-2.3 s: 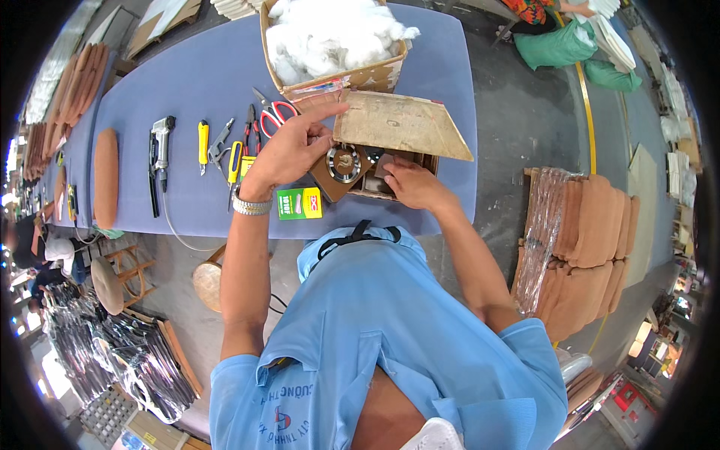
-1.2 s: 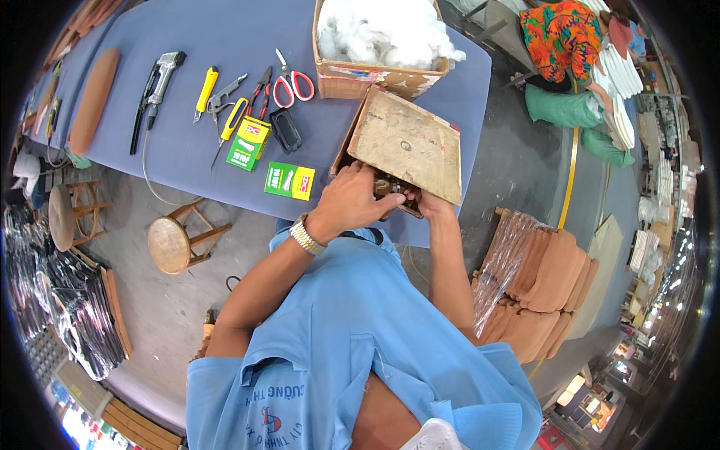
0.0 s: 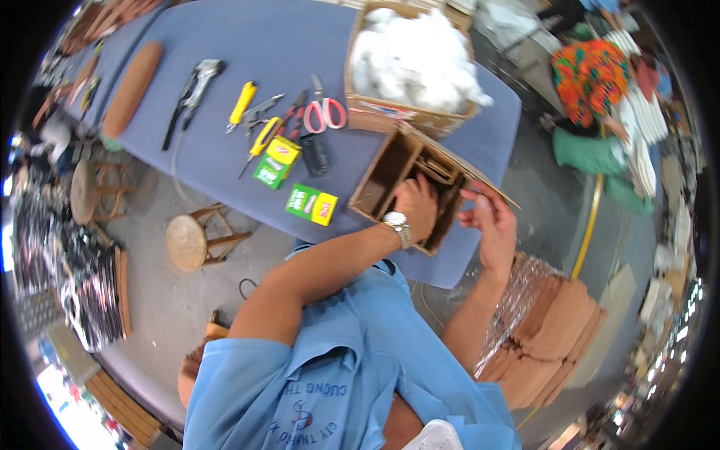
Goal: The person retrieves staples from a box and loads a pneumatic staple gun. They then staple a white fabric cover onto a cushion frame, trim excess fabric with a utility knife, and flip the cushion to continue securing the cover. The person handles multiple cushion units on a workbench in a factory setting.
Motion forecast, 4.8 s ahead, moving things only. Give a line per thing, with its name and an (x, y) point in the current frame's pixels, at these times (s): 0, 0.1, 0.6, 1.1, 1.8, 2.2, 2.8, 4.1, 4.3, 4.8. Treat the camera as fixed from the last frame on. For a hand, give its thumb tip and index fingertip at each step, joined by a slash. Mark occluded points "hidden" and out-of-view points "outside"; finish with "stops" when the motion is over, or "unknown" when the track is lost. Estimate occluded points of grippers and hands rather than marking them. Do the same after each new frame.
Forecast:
green and yellow staple box: (277, 162) (277, 162) (277, 162) (284, 158) (289, 187) (316, 186) (275, 178) (274, 166) stops
bundle of silver staple strips: hidden hidden hidden hidden hidden hidden hidden (320, 226) (323, 261) (314, 284)
left hand: (427, 213)/(425, 187) (430, 208)/(428, 186) (348, 195)/(345, 177) (289, 177)/(265, 146) (287, 215)/(280, 171) (305, 201)/(303, 169) (263, 194)/(264, 166) (277, 186)/(280, 148) (325, 193)/(338, 173) (360, 205)/(367, 200)
right hand: (480, 196)/(474, 183) (477, 198)/(471, 185) (442, 239)/(437, 229) (358, 246)/(351, 228) (317, 152)/(289, 162) (338, 149)/(315, 153) (298, 148)/(286, 151) (348, 203)/(337, 206) (349, 245)/(340, 245) (342, 278)/(333, 276)

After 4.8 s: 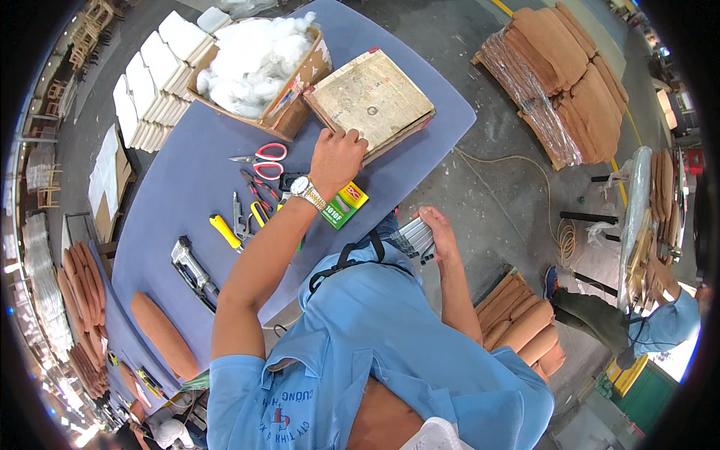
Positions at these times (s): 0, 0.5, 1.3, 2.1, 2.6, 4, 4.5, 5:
bundle of silver staple strips: (415, 238) (425, 206) (453, 146) (364, 122) (375, 118) (352, 128) (346, 128) (353, 130)
left hand: (360, 161)/(358, 152) (343, 138)/(342, 114) (341, 140)/(334, 140) (308, 78)/(314, 73) (301, 96)/(310, 87) (325, 201)/(326, 194) (330, 201)/(332, 195) (375, 143)/(371, 141)
right hand: (422, 209)/(416, 217) (420, 173)/(419, 181) (433, 120)/(434, 127) (329, 118)/(334, 113) (341, 115)/(341, 115) (337, 110)/(333, 110) (332, 92)/(329, 91) (342, 116)/(342, 114)

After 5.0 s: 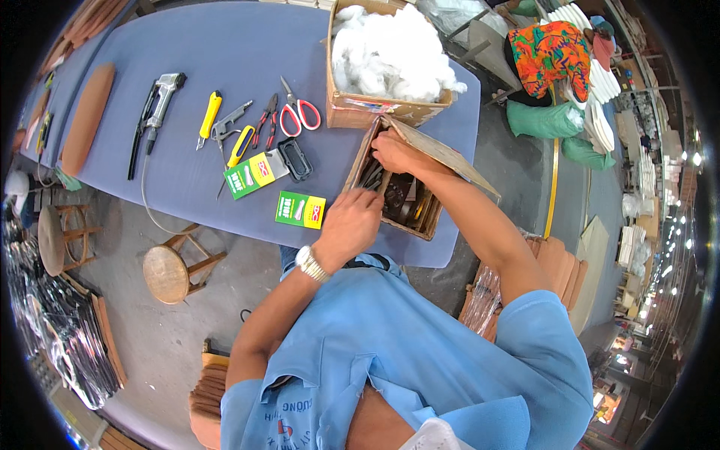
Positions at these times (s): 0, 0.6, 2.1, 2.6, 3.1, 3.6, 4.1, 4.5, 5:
bundle of silver staple strips: (370, 174) hidden (365, 189) stops
left hand: (375, 209)/(374, 203) (375, 196)/(372, 185) (296, 227)/(292, 211) (258, 215)/(250, 201) (262, 195)/(250, 164) (301, 228)/(304, 192) (302, 236)/(297, 198) stops
right hand: (378, 158)/(379, 156) (383, 164)/(382, 164) (387, 164)/(386, 164) (385, 167)/(386, 166) (386, 165)/(385, 166) (386, 165)/(386, 166) (383, 165)/(385, 163) (382, 171)/(383, 164) (367, 176)/(375, 163)

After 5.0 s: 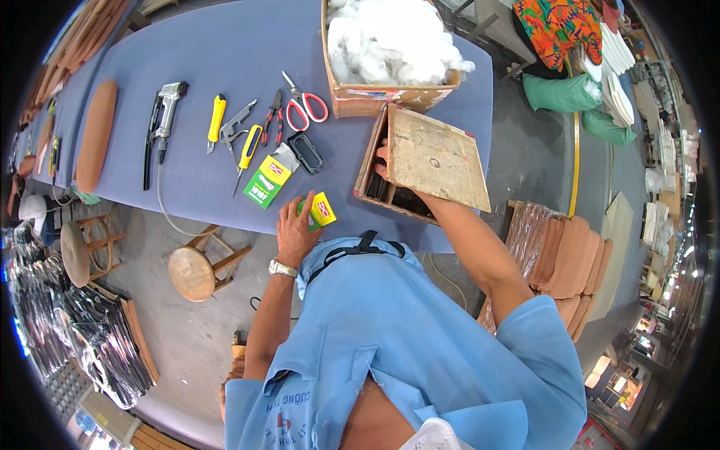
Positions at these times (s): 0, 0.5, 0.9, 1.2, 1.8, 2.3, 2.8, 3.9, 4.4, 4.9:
green and yellow staple box: (316, 211) (317, 213) (317, 211) (316, 212) (317, 212) (317, 211) (315, 212) (327, 251) (323, 251) (329, 253)
left hand: (319, 231)/(313, 193) (320, 231)/(313, 193) (321, 229)/(314, 191) (320, 230)/(313, 192) (321, 230)/(313, 191) (322, 229)/(313, 191) (319, 229)/(308, 193) (311, 226)/(341, 229) (309, 228)/(343, 228) (312, 230)/(348, 232)
right hand: (383, 164)/(390, 150) (394, 157)/(403, 147) (410, 138)/(410, 136) (403, 147)/(398, 146) (399, 156)/(407, 152) (393, 139)/(397, 135) (389, 152)/(391, 147) (343, 225)/(325, 206) (338, 219)/(311, 208) (347, 205)/(322, 200)

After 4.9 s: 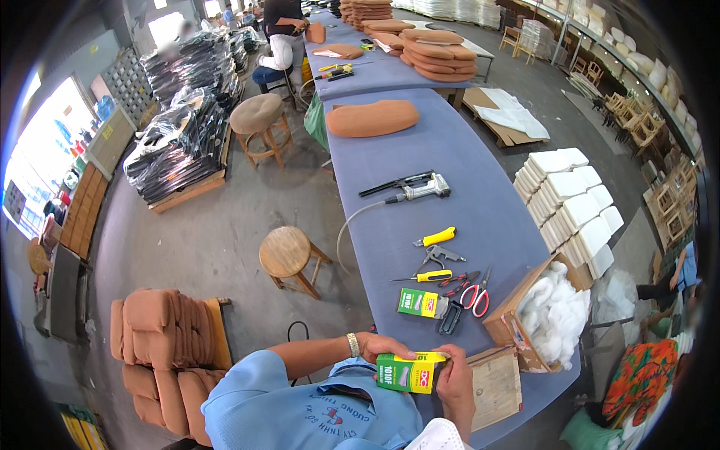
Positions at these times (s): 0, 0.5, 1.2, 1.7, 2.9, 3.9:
green and yellow staple box: (406, 373) (407, 370) (410, 353) (427, 346) (414, 337) (438, 331)
left hand: (417, 354)/(419, 378) (413, 350)/(421, 363) (410, 349)/(419, 340) (438, 343)/(447, 323) (425, 328)/(422, 317) (408, 323)/(419, 306)
right hand: (447, 366)/(442, 349) (452, 358)/(452, 352) (453, 344)/(438, 333) (460, 331)/(443, 325) (444, 308)/(429, 313) (512, 297)/(503, 302)

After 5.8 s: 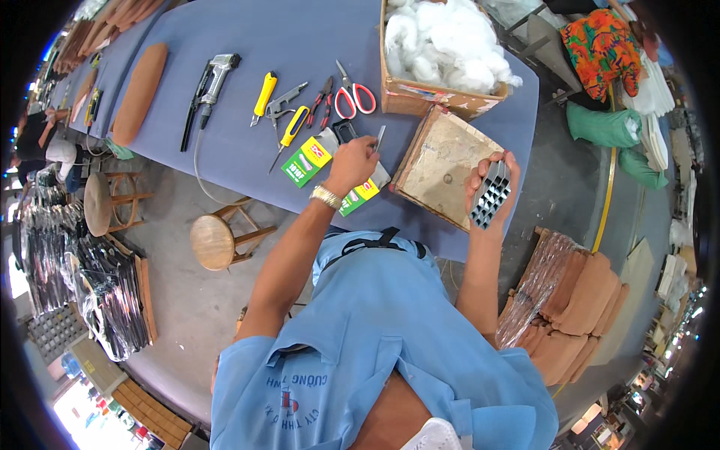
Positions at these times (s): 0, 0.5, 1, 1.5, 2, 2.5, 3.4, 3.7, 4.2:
bundle of silver staple strips: (491, 195) (485, 246) (459, 247) (423, 257) (437, 171) (430, 172) (434, 166) (431, 168) (429, 170)
single silver staple strip: (379, 138) (394, 137) stops
left hand: (375, 156)/(373, 141) (409, 177)/(406, 159) (406, 182)/(400, 167) (408, 148)/(416, 144) (443, 113)/(449, 109) (448, 118)/(451, 116) (396, 148)/(401, 147) (381, 164)/(383, 160) (359, 170)/(363, 166)
right hand: (512, 155)/(496, 158) (510, 207)/(493, 211) (478, 203)/(462, 212) (429, 207)/(419, 221) (436, 133)/(443, 126) (425, 125)/(429, 113) (436, 125)/(441, 135) (441, 138)/(438, 130) (441, 142)/(435, 136)

